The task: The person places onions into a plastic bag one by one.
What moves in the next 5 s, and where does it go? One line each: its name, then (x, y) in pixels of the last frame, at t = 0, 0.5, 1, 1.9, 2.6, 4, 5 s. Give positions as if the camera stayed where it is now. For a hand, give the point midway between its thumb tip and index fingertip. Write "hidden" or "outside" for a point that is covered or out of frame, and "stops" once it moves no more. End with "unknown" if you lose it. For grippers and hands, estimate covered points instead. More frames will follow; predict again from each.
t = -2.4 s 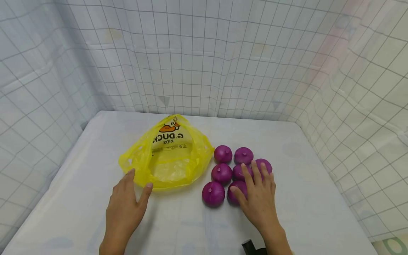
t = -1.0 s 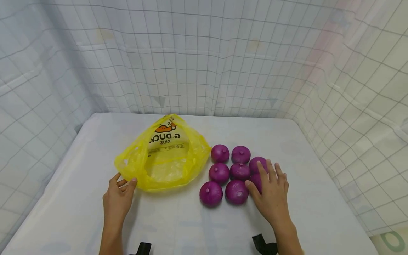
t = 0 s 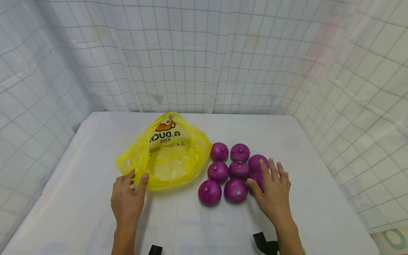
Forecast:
purple onion: (256, 181) (256, 181) (256, 181) (256, 181) (258, 183) (239, 166) (158, 148)
right hand: (248, 171) (251, 172) (252, 171) (253, 178) (253, 181) (233, 165) (151, 149)

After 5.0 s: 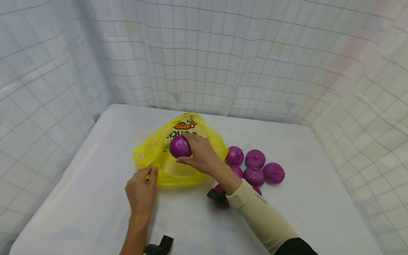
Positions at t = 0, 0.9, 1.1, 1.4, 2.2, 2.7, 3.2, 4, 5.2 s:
purple onion: (180, 147) (176, 149) (172, 153) stops
purple onion: (273, 173) (273, 173) (273, 173) (273, 173) (273, 173) (273, 173) (274, 172) (271, 161) (189, 143)
right hand: (173, 147) (167, 147) (170, 146) (188, 144) (265, 158) (273, 168) (269, 171) (265, 162) (184, 144)

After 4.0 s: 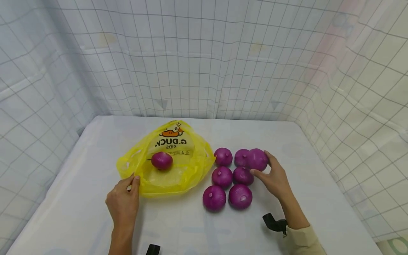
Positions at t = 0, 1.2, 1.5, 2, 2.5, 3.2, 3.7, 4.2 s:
purple onion: (257, 159) (172, 149) (163, 157) (159, 165) (155, 175) stops
right hand: (251, 160) (167, 150) (158, 157) (154, 166) (156, 165) (205, 155) (233, 171) (237, 188)

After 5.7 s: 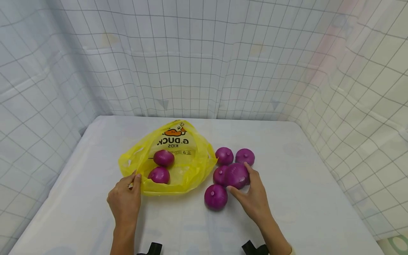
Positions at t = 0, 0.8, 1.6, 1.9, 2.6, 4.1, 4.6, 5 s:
purple onion: (237, 176) (200, 149) (169, 152) (170, 158) (173, 162) (180, 167) stops
right hand: (230, 175) (194, 149) (164, 152) (165, 157) (169, 161) (219, 146) (243, 150) (246, 156)

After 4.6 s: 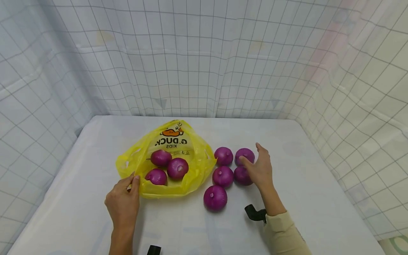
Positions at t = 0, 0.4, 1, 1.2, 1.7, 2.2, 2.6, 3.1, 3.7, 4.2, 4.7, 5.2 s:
purple onion: (242, 176) (242, 176) (244, 174) (244, 174) (246, 166) (227, 154) (201, 151) (172, 150) (172, 147) (173, 148) (174, 151) (183, 147)
right hand: (242, 150) (246, 156) (240, 173) (240, 173) (240, 165) (221, 153) (195, 150) (166, 149) stops

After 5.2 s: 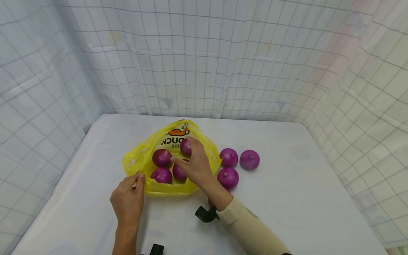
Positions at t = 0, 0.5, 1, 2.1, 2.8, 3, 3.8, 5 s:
purple onion: (249, 159) (249, 159) (249, 159) (251, 159) (249, 150) (240, 146) (174, 141) (173, 152)
right hand: (173, 146) (213, 146) (243, 149) (243, 157) (239, 148) (229, 143) (167, 137) (167, 148)

